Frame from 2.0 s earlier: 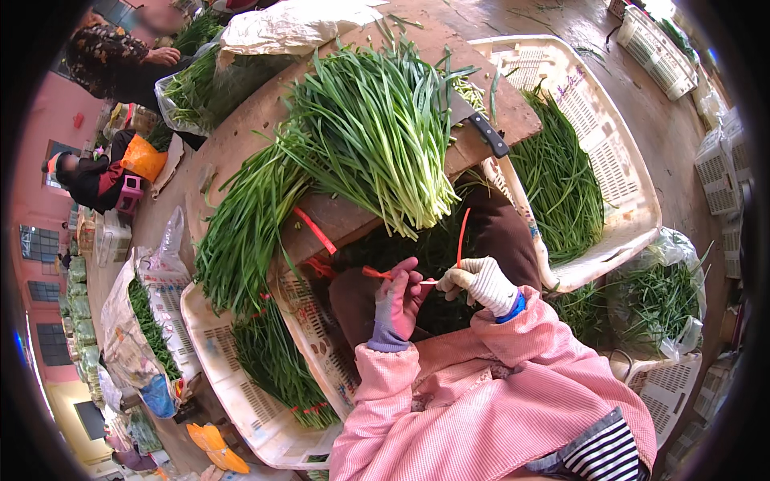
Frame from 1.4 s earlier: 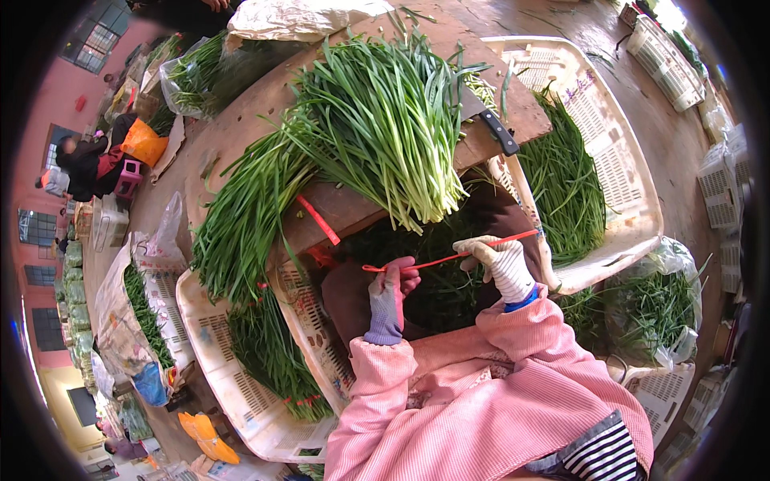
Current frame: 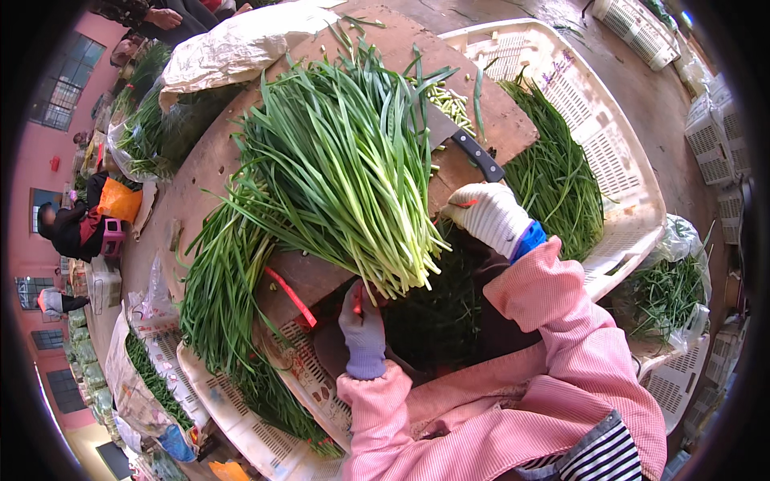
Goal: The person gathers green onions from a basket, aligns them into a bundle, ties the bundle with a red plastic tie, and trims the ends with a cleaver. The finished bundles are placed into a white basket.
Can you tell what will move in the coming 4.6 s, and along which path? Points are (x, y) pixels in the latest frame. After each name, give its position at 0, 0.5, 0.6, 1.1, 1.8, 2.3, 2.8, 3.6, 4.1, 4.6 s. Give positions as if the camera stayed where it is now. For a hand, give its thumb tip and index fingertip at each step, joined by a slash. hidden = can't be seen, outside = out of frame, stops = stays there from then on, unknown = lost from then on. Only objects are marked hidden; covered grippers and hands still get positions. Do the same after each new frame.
large bundle of green onions: (346, 177) (341, 166) (345, 169) (358, 185) (361, 184) (349, 182) (343, 183) (337, 179) stops
red plastic tie: (438, 218) (421, 193) (426, 203) (448, 215) (452, 177) (448, 158) (441, 165) (380, 212) (386, 213) (398, 192)
left hand: (364, 287)/(362, 277) (368, 263)/(365, 244) (378, 271)/(374, 251) (353, 283)/(352, 270) (351, 251)/(345, 243) (344, 251)/(339, 239) (319, 245)/(319, 240) (310, 241)/(304, 237) (310, 244)/(310, 242) (304, 247)/(307, 242)
right hand: (446, 212)/(452, 212) (409, 209)/(406, 208) (412, 225)/(406, 222) (456, 210)/(463, 209) (435, 179)/(439, 177) (435, 171)/(435, 169) (426, 180)/(425, 184) (388, 215)/(386, 204) (396, 213)/(392, 202) (403, 204)/(404, 196)

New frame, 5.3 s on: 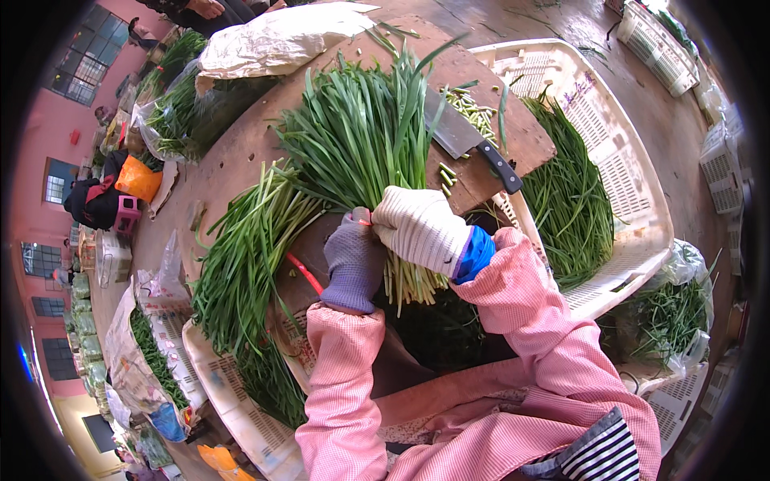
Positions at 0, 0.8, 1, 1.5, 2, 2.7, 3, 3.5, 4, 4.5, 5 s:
red plastic tie: (367, 224) (374, 219) (378, 221) (383, 218) (383, 213) (395, 212) (395, 210) (398, 209) (401, 208) (402, 205) hidden
left hand: (374, 227)/(366, 222) (374, 221)/(371, 221) (378, 225)/(376, 221) (384, 224)/(379, 216) (378, 212)/(376, 211) (358, 218)/(355, 221) (360, 216)/(357, 220) (362, 216)/(358, 220) (371, 214)/(364, 216) (370, 207)/(364, 207) (388, 212)/(383, 211)
right hand: (377, 227)/(382, 219) (392, 221)/(397, 215) (392, 218)/(396, 213) (394, 218)/(396, 213) (395, 217)/(395, 208) (435, 224)/(439, 216) (472, 216)/(474, 209) (443, 228)/(451, 218) (482, 174)/(483, 171) (429, 221)/(435, 215) (393, 224)/(402, 218)

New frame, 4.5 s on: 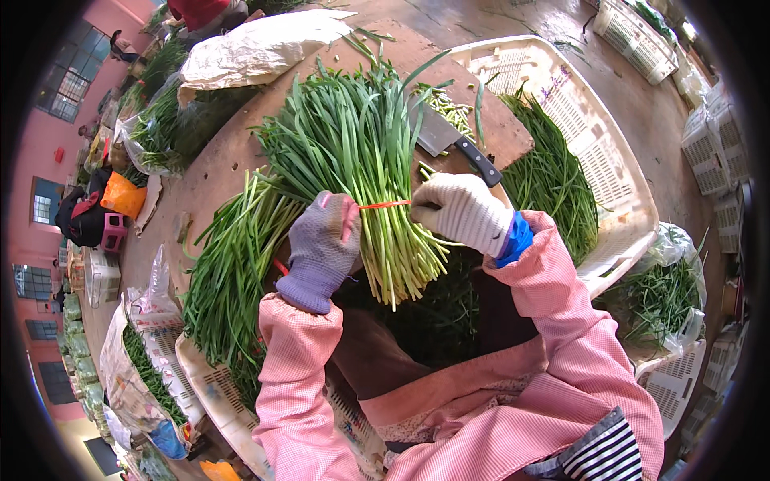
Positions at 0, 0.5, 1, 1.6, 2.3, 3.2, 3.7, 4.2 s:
left hand: (353, 207)/(347, 209) (371, 211)/(366, 210) (372, 214)/(366, 211) (389, 231)/(374, 201) (393, 269)/(360, 249) (391, 264)/(352, 238) stops
right hand: (411, 217)/(417, 212) (376, 224)/(385, 217) (377, 221)/(391, 214) (410, 186)/(413, 200) (421, 237)/(427, 243) (421, 240)/(432, 242) (405, 235)/(418, 230) (410, 275)/(424, 265)

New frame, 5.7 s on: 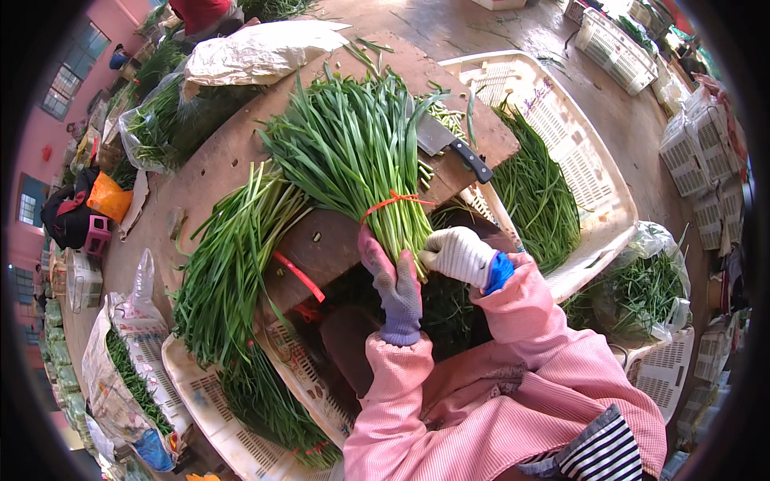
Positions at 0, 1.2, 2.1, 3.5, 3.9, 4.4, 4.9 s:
large bundle of green onions: (359, 162) (362, 151) (361, 161) (352, 91) (370, 68) (325, 213) (318, 212)
red plastic tie: (392, 200) hidden (392, 203) (422, 230) (407, 193) (379, 171) (389, 174)
left hand: (402, 250)/(369, 226) (411, 197)/(409, 189) (362, 221)/(332, 204) (314, 143)/(303, 110) (340, 120)/(304, 89) (177, 325)/(178, 298) (412, 217)/(366, 148)
right hand: (423, 256)/(432, 258) (418, 195)/(419, 204) (442, 187)/(437, 198) (427, 185)/(415, 156) (404, 127)/(397, 94) (393, 272)/(372, 227) (396, 261)/(398, 246)

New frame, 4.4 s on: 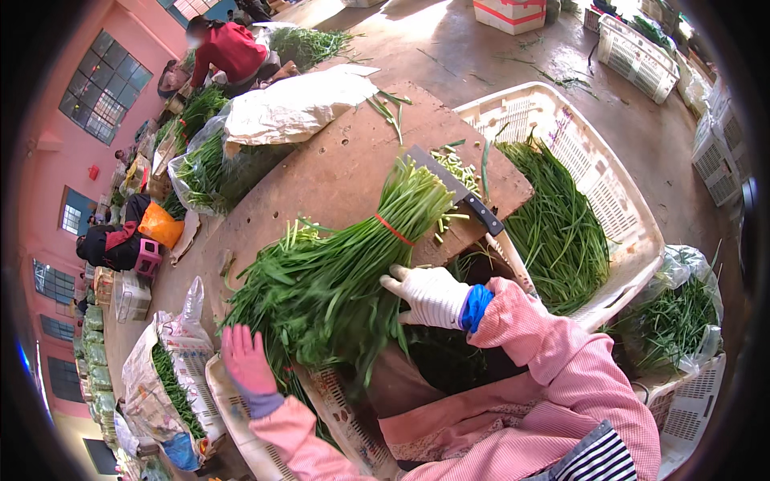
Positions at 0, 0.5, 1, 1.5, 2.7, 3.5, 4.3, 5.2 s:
large bundle of green onions: (346, 267) (341, 266) (350, 261) (350, 258) (356, 244) (353, 252) (355, 260) (356, 253)
red plastic tie: (393, 230) (402, 232) (409, 243) (410, 242) hidden hidden hidden hidden
left hand: (222, 348)/(224, 326) (423, 269)/(379, 210) (419, 264)/(391, 203) (423, 264)/(391, 204) (441, 242)/(406, 186) (438, 249)/(412, 188) (441, 247)/(420, 193) (435, 252)/(406, 196)
right hand: (405, 318)/(388, 278) (409, 308)/(412, 294) (449, 211)/(452, 207) (436, 209)/(439, 195) (452, 179)/(452, 171) (437, 174)/(434, 176) (428, 194)/(433, 195) (429, 191)/(429, 192)

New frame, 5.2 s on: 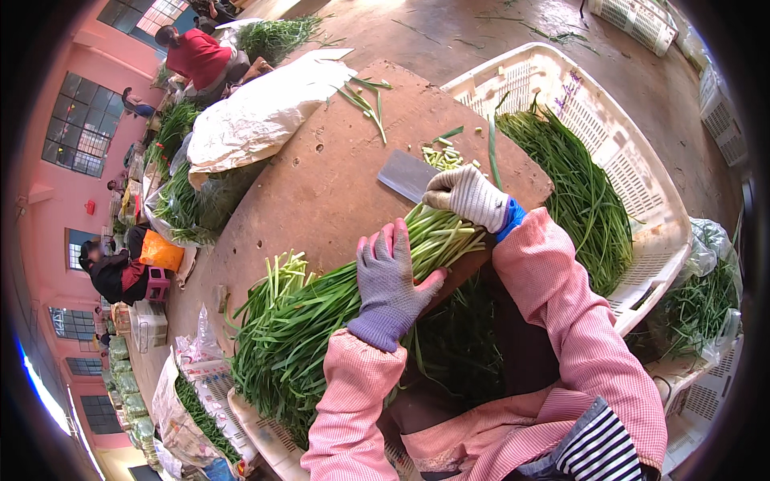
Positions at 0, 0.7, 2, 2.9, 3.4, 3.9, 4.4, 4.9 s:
large bundle of green onions: (349, 291) (364, 284) (397, 285) (368, 281) (369, 282) (373, 294) (366, 298) (361, 297)
red plastic tie: hidden hidden hidden (374, 253) (376, 252) (397, 263) (402, 268) (401, 270)
left hand: (441, 275)/(398, 216) (427, 277)/(387, 209) (423, 276)/(385, 221) (384, 279)/(343, 223) (385, 284)/(349, 222) (420, 285)/(361, 218) (411, 281)/(360, 218) (405, 281)/(365, 220)
right hand: (426, 201)/(427, 200) (459, 221)/(463, 210) (437, 232)/(443, 227) (455, 227)/(449, 227) (405, 266)/(412, 259) (424, 271)/(436, 273) (444, 283)/(442, 283) (428, 299)/(414, 299)

